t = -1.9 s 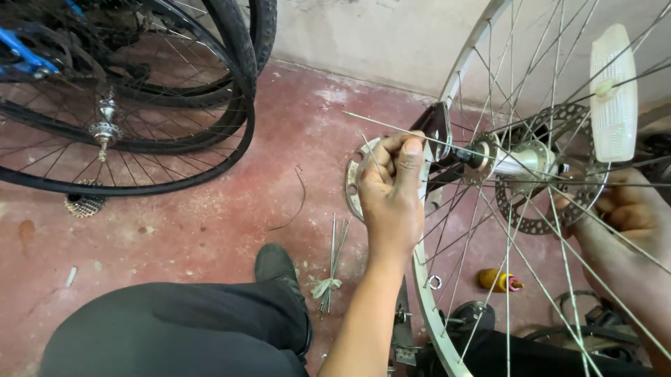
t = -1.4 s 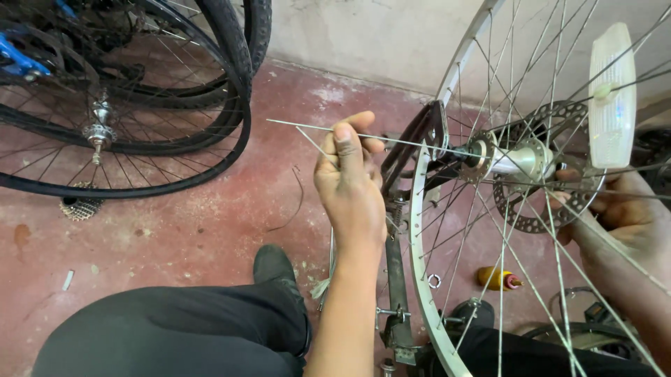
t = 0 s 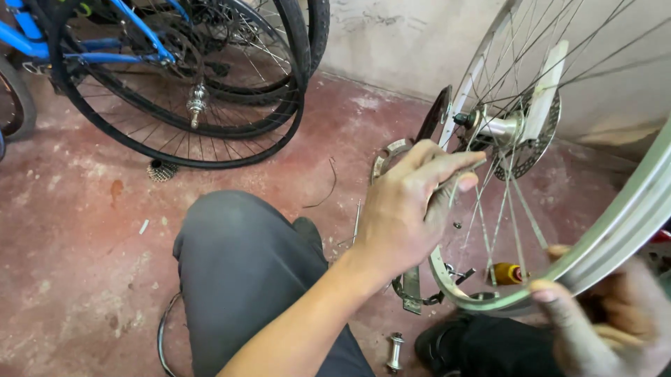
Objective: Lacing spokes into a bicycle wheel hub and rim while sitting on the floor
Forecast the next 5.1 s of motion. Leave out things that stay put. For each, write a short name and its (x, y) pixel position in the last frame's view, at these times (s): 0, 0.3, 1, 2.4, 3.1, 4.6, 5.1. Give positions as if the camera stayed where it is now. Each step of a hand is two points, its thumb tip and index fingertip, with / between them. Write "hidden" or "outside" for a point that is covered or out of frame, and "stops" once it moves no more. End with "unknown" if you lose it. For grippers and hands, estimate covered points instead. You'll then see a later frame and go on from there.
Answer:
silver bicycle wheel with disc rotor: (501, 127) (502, 130) (507, 135) (488, 132) (491, 130) (507, 129) (502, 131)
thin steel spoke: hidden (491, 203) (481, 215) (512, 182) (510, 177) (552, 180) (555, 178)
thin steel spoke: (446, 186) (453, 211) (443, 218) (488, 223) (487, 218) (532, 160) (538, 176)
left hand: (456, 184)/(477, 158) (447, 215)/(481, 200) (475, 213)/(491, 204) (544, 227)/(553, 201) (547, 224)/(552, 201) (556, 157)/(567, 89) (559, 153)/(581, 110)
right hand: (537, 286)/(573, 255) (640, 238)/(623, 238) (645, 273)/(630, 246) outside/(613, 188) (668, 192)/(627, 184) (627, 209)/(584, 201) (636, 212)/(593, 205)

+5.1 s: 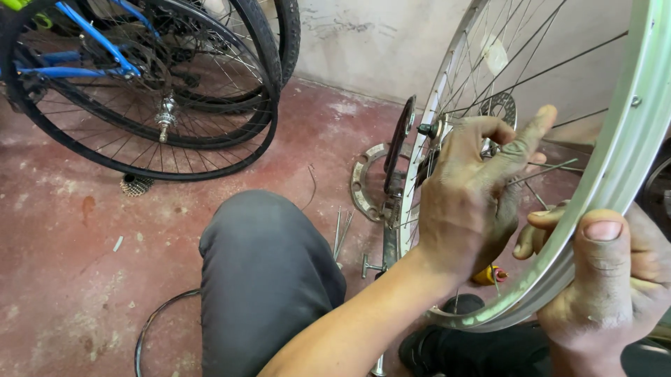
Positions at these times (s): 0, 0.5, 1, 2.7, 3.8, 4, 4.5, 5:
silver bicycle wheel with disc rotor: (474, 138) (466, 134) (476, 142) hidden (466, 142) (466, 141) (459, 139) (465, 142)
thin steel spoke: (527, 185) (534, 181) (557, 160) (480, 187) hidden hidden hidden hidden
thin steel spoke: (511, 183) (512, 179) (488, 143) (458, 248) (490, 249) (494, 246) (490, 242) (497, 241)
left hand: (530, 159)/(548, 118) (530, 159)/(539, 149) (539, 155)/(535, 156) (521, 238)/(505, 214) (538, 260)/(552, 240) (536, 266)/(557, 243) (551, 310)/(560, 247) (564, 306)/(571, 245)
right hand: (606, 218)/(565, 211) (622, 216)/(576, 215) (591, 241)/(622, 225) unknown

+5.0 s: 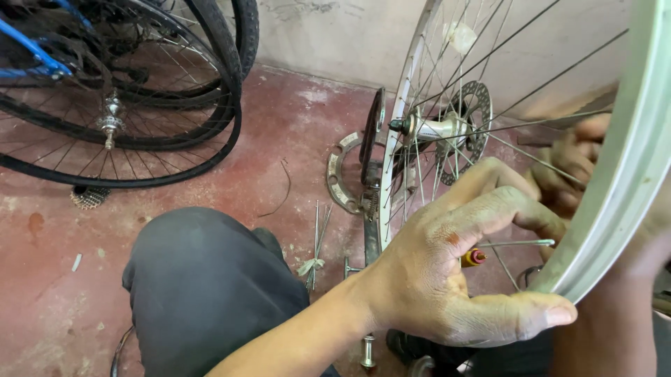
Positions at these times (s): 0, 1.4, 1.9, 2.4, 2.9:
thin steel spoke: (480, 245) (470, 227) (472, 227) (477, 227) (480, 226)
left hand: (556, 318)/(562, 246) (545, 298)/(549, 221) (547, 299)/(541, 227) (549, 301)/(540, 224) (549, 305)/(547, 223)
right hand: (615, 140)/(573, 128) (615, 183)/(597, 172) (647, 266)/(631, 236) (595, 254)/(605, 234) (583, 264)/(589, 248)

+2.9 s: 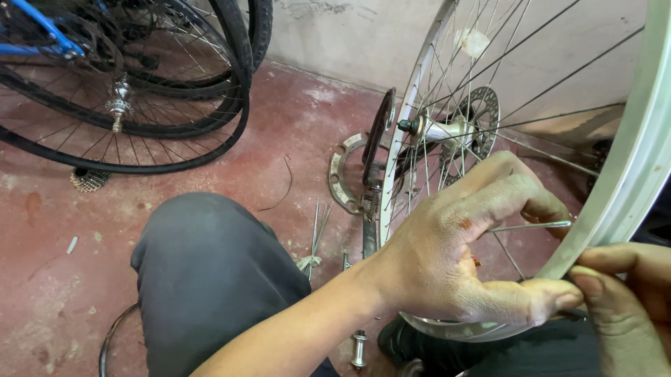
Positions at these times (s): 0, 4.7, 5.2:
silver bicycle wheel with disc rotor: (449, 131) (429, 131) (432, 130)
thin steel spoke: (493, 229) (474, 215) (473, 215)
left hand: (559, 308)/(559, 230) (545, 248)/(560, 231) (541, 242)/(556, 232)

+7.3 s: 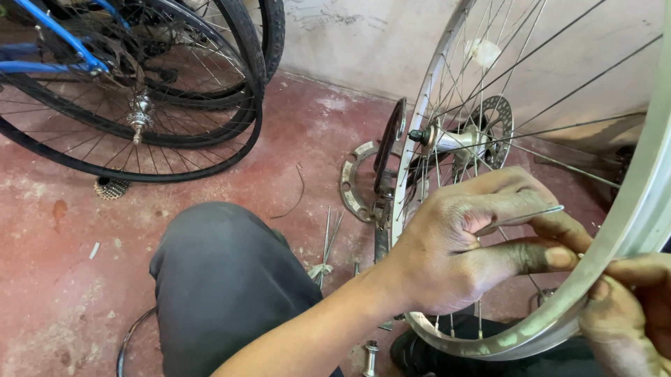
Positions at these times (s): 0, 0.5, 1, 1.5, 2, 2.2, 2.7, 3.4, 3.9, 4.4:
silver bicycle wheel with disc rotor: (458, 140) (459, 142) (461, 140) (462, 138) (466, 138) (469, 140) (475, 140) (474, 140) (477, 141) (480, 143)
thin steel spoke: (489, 226) (493, 226) (483, 223) (490, 233) (500, 234) (489, 223) (498, 228) (508, 243) (512, 237) (514, 246)
left hand: (562, 266)/(580, 248) (564, 268)/(581, 250) (558, 268)/(566, 255) (546, 261)/(562, 242) (552, 250)/(564, 255) (552, 263)/(561, 252) (561, 255)/(565, 255) (566, 246)/(557, 271) (567, 248)/(553, 270) (569, 257)/(557, 264)
right hand: (613, 280)/(570, 272) (588, 301)/(590, 272) (582, 289)/(633, 257) (573, 288)/(606, 267) (596, 293)/(614, 273) (593, 293)/(614, 274) (590, 290)/(612, 278) (585, 296)/(611, 289) (584, 292)/(607, 285) (590, 288)/(619, 282)

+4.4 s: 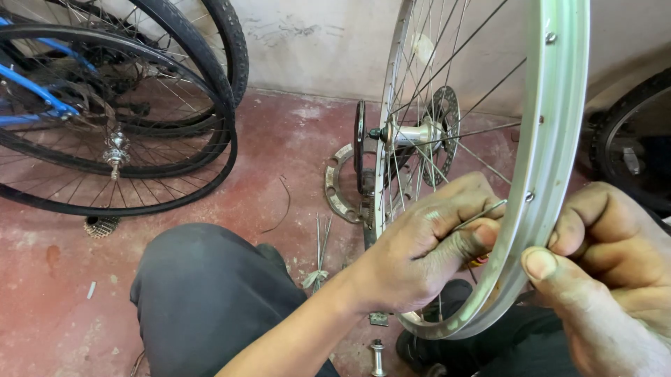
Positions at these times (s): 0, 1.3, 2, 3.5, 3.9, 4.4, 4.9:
thin steel spoke: (453, 229) (436, 219) (430, 215) (433, 216) (443, 231) (436, 225) (434, 219)
left hand: (497, 233)/(496, 241) (486, 246)/(496, 238) (485, 240)/(486, 241) (490, 250)/(494, 234) (490, 239)/(497, 240) (487, 241)/(491, 244) (481, 249)/(489, 237)
right hand: (540, 259)/(565, 249) (541, 248)/(559, 238) (534, 246)/(548, 231) (524, 264)/(545, 233) (518, 267)/(538, 232) (514, 266)/(535, 229) (512, 274)/(532, 227)

